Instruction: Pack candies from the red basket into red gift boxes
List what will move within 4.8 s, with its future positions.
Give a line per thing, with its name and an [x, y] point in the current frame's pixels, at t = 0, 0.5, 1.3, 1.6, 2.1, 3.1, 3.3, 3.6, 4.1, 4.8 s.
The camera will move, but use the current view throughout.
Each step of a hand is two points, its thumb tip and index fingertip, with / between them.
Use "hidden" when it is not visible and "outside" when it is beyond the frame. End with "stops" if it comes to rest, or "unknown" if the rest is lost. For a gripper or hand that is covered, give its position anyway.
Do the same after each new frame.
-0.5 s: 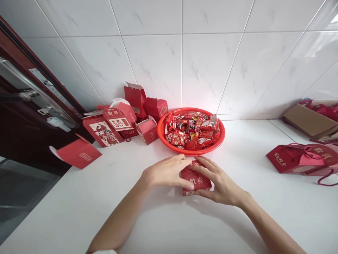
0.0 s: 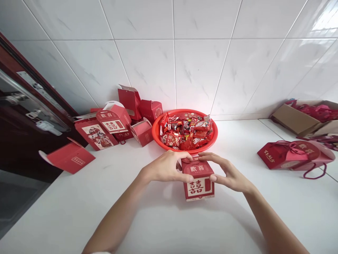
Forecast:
small red gift box: [198, 180] [241, 159] [265, 158] stops
small red gift box: [71, 157] [71, 157] [71, 157] [71, 157] [71, 157] [88, 150] [91, 148] [96, 146] [178, 173] [173, 184]
left hand: [194, 182]/[195, 166] [204, 179]/[205, 162] [196, 170]/[196, 164] [195, 170]/[194, 165] [176, 153]/[176, 146] unknown
right hand: [207, 177]/[198, 160] [238, 171]/[230, 153] [217, 155]/[218, 141] [230, 153]/[232, 145] [231, 150]/[240, 159] [212, 161]/[213, 164] [212, 162]/[213, 165] [213, 160]/[214, 162] [192, 155]/[192, 160] [181, 179]/[175, 181]

